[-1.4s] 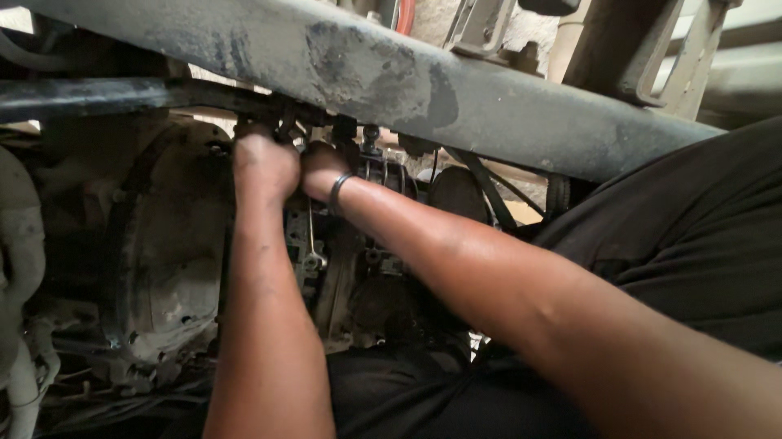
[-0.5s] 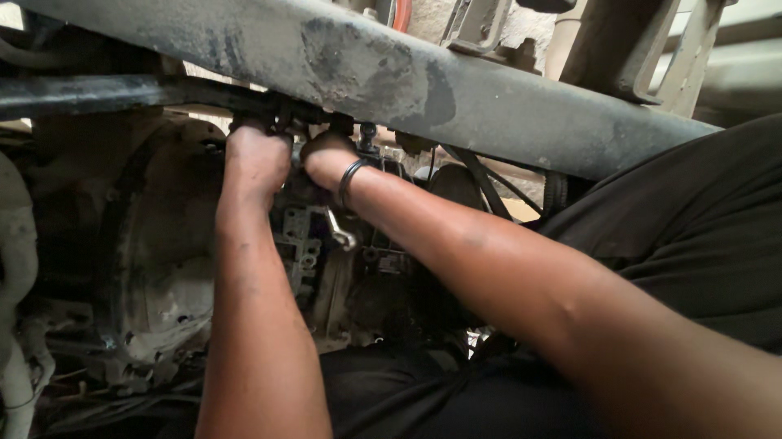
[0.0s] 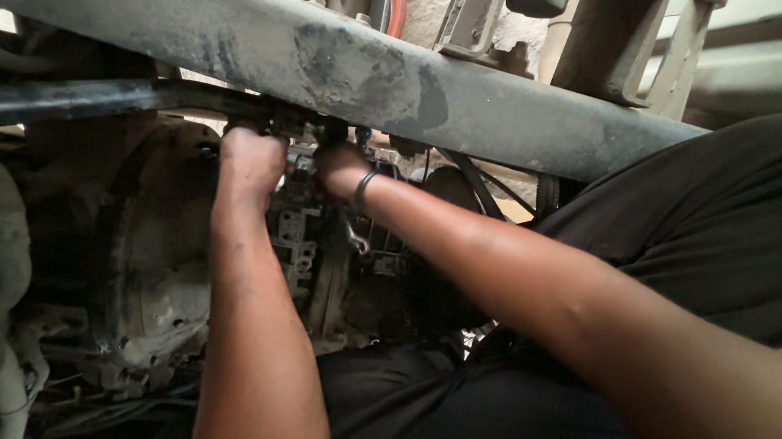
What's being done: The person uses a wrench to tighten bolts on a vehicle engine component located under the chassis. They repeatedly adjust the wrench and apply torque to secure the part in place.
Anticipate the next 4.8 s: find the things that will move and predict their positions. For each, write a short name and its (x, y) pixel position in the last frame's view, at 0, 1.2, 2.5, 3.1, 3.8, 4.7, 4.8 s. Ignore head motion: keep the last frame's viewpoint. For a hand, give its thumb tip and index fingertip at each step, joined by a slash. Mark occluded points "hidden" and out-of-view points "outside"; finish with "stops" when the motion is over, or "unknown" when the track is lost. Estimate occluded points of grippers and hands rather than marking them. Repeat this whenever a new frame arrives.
long silver offset ring wrench: (338, 201) (357, 167) (339, 185) (335, 182) (333, 171) stops
left hand: (276, 157)/(277, 164) (268, 153)/(263, 130) (271, 148)/(262, 137) (276, 144)/(266, 130) (263, 129)/(258, 133) (277, 117)/(281, 118) (276, 102)/(281, 105)
right hand: (323, 174)/(325, 174) (323, 147)/(327, 144) (320, 155)/(316, 134) (318, 164)/(317, 162) (324, 150)/(328, 143) (316, 144)/(321, 143) (316, 143)/(321, 142)

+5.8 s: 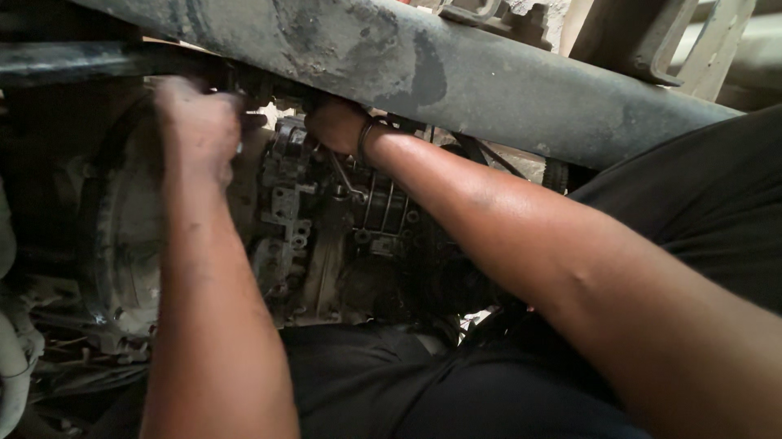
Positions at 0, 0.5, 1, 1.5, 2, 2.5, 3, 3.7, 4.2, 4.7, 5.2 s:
long silver offset ring wrench: (330, 150) (335, 151) (335, 148) (333, 151) (333, 155) (327, 152) (311, 154) (349, 135) (329, 138) (321, 155) (346, 127)
second silver wrench: hidden hidden (187, 64) (189, 65) (187, 66) (196, 63) (223, 75) (232, 83) stops
left hand: (232, 102)/(213, 100) (189, 99)/(189, 96) (196, 72)/(185, 58) (195, 81)/(129, 39) (207, 71)/(185, 27) (217, 69)/(198, 65) (247, 88)/(229, 86) (257, 78)/(245, 97) (257, 87)/(246, 88) (252, 87)/(233, 91) (255, 85)/(234, 90)
right hand: (317, 123)/(315, 123) (322, 133)/(323, 126) (316, 124)/(313, 113) (313, 125)/(314, 122) (321, 132)/(322, 127) (321, 141)/(324, 135) (299, 124)/(307, 127) (325, 110)/(325, 109) (304, 117)/(307, 111) (307, 127)/(309, 115) (331, 102)/(327, 98)

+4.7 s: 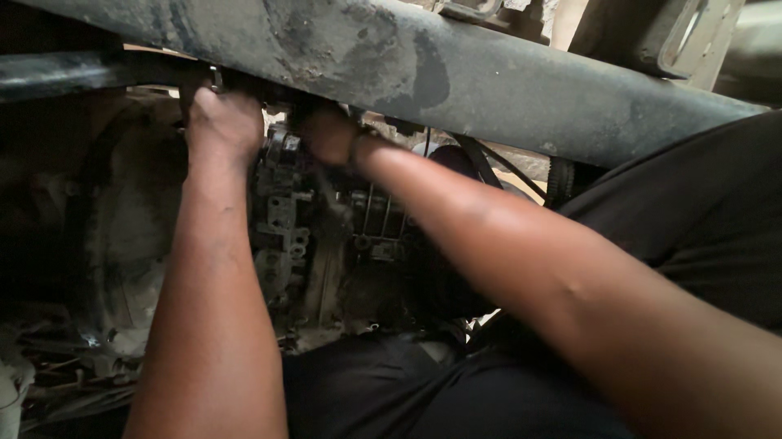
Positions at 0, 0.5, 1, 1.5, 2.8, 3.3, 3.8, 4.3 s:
long silver offset ring wrench: (316, 160) (342, 131) (351, 120) (320, 151) (332, 141) (342, 131) (317, 161) (315, 161)
right hand: (301, 132)/(302, 118) (326, 105)/(321, 100) (310, 98)/(308, 92) (307, 118)/(299, 106) (322, 101)/(314, 96) (310, 97)/(304, 91) (302, 121)/(300, 111) (301, 131)/(295, 120)

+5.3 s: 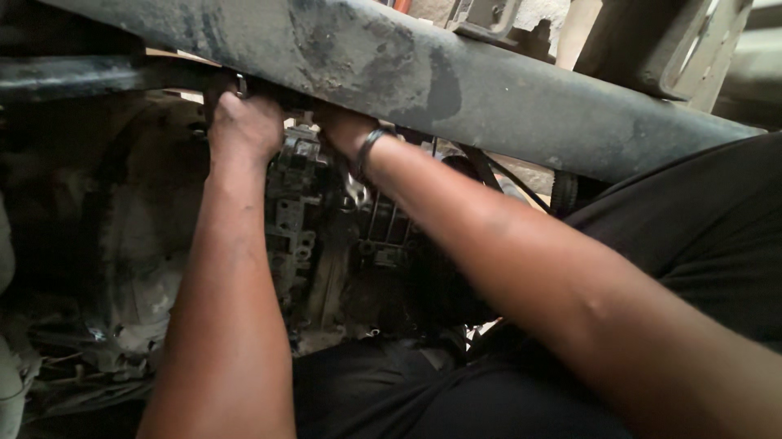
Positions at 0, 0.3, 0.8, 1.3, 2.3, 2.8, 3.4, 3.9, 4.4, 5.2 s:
long silver offset ring wrench: (336, 157) (323, 170) (327, 168) (352, 148) (324, 168) (342, 175) (364, 147) (317, 167) (359, 145) (351, 154)
second silver wrench: (242, 91) (242, 94) (237, 90) (247, 95) (246, 94) (251, 108) (248, 97) (247, 102) (249, 101) (250, 95)
right hand: (322, 123)/(320, 119) (310, 142)/(307, 137) (315, 139)/(313, 127) (321, 112)/(323, 120) (312, 150)/(312, 142) (324, 149)/(323, 139) (328, 124)/(326, 117) (311, 154)/(314, 143) (327, 116)/(320, 121) (325, 117)/(329, 116)

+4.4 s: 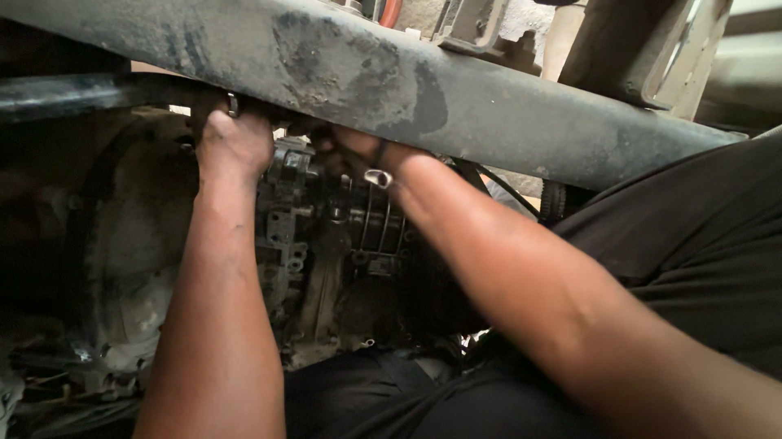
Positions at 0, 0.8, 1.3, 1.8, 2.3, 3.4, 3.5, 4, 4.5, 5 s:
long silver offset ring wrench: (346, 152) (338, 161) (335, 164) (309, 180) (322, 175) (324, 177) (316, 181) (325, 172) (335, 161) (342, 160)
right hand: (312, 124)/(305, 129) (311, 125)/(315, 124) (301, 144)/(303, 144) (311, 173)/(310, 166) (311, 163)/(309, 150) (314, 139)/(313, 132) (310, 162)/(310, 155) (310, 145)/(310, 131) (311, 143)/(313, 136) (314, 144)/(317, 138)

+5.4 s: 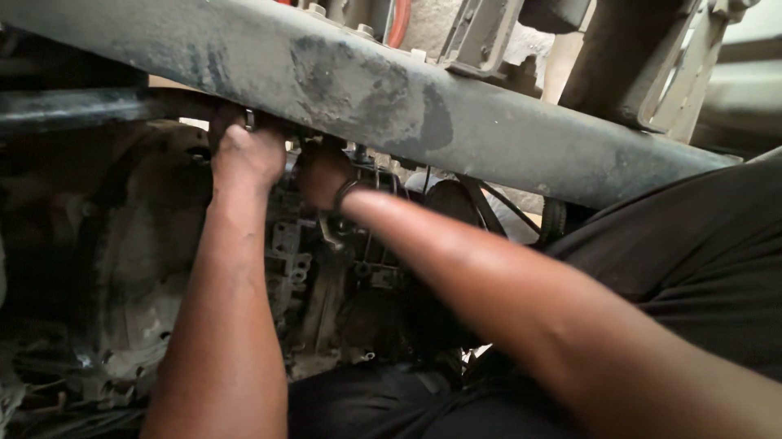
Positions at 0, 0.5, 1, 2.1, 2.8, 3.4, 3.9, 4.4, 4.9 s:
long silver offset ring wrench: (313, 195) (315, 195) (335, 186) (316, 191) (311, 187) (327, 179) (342, 172) (354, 166) (323, 189)
right hand: (311, 177)/(313, 171) (315, 181)/(315, 171) (321, 164)/(319, 151) (307, 162)/(307, 150) (309, 175)/(313, 164) (320, 163)/(317, 153) (328, 145)/(326, 137) (320, 153)/(320, 154) (312, 150)/(315, 147)

